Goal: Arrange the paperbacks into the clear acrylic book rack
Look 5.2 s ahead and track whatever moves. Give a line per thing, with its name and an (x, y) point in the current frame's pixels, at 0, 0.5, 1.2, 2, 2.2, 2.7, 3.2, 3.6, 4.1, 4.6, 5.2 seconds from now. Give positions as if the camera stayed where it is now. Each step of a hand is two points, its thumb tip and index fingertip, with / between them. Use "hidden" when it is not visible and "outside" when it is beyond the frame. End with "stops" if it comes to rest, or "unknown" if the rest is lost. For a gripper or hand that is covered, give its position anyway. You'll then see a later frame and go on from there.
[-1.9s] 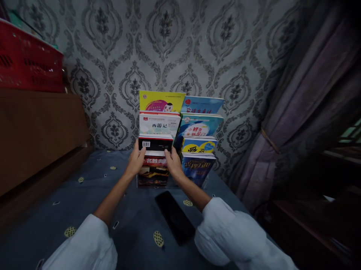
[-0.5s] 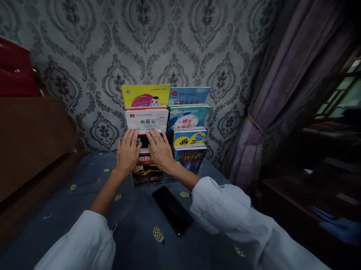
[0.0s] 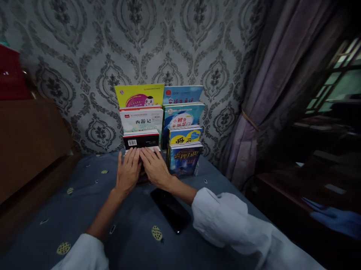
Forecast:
left hand: (140, 162)/(141, 149) (133, 148)/(128, 134) (131, 122)/(132, 109) (132, 121)/(134, 107) (143, 119)/(145, 106) (167, 113)/(170, 103) (154, 114)/(158, 103) (137, 115)/(138, 107) (126, 114)/(124, 105) (125, 116)/(121, 115) (127, 116)/(121, 108)
right hand: (144, 164)/(138, 152) (147, 147)/(142, 135) (144, 118)/(142, 106) (160, 119)/(157, 106) (175, 115)/(177, 102) (182, 113)/(182, 102) (188, 116)/(186, 102) (177, 131)/(172, 121) (163, 131)/(158, 122) (160, 132)/(157, 122) (160, 134)/(157, 124)

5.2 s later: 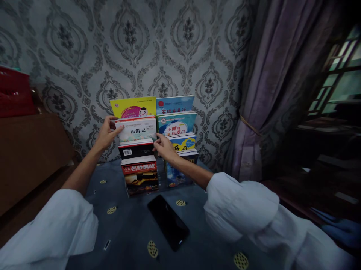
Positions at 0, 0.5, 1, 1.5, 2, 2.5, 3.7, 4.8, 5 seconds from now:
left hand: (123, 127)/(117, 120) (126, 134)/(124, 132) (125, 133)/(126, 129) (112, 135)/(114, 136) (123, 153)/(125, 144) (115, 156)/(116, 147) (130, 175)/(126, 163) (174, 161)/(164, 151) (175, 161)/(165, 150)
right hand: (155, 144)/(152, 134) (155, 145)/(152, 134) (154, 146)/(152, 136) (154, 153)/(151, 144) (147, 159)/(149, 146) (149, 163)/(154, 151) (151, 180)/(151, 169) (196, 152)/(191, 149) (195, 153)/(189, 149)

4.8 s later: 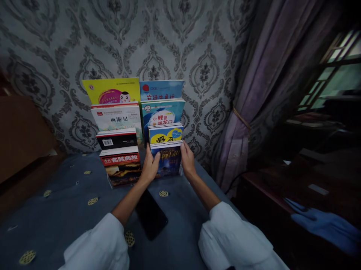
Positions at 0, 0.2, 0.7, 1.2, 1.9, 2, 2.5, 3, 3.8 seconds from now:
left hand: (158, 151)/(149, 141) (159, 151)/(151, 140) (146, 155)/(137, 134) (96, 118)/(89, 110) (100, 123)/(104, 121) (100, 122)/(105, 122) (97, 124)/(99, 121) (150, 131)/(148, 115) (148, 109)/(150, 94)
right hand: (181, 142)/(178, 139) (181, 144)/(176, 140) (179, 144)/(180, 131) (137, 129)/(138, 116) (134, 129)/(136, 124) (133, 128)/(136, 124) (134, 134)/(136, 125) (163, 103)/(160, 95) (161, 105)/(163, 102)

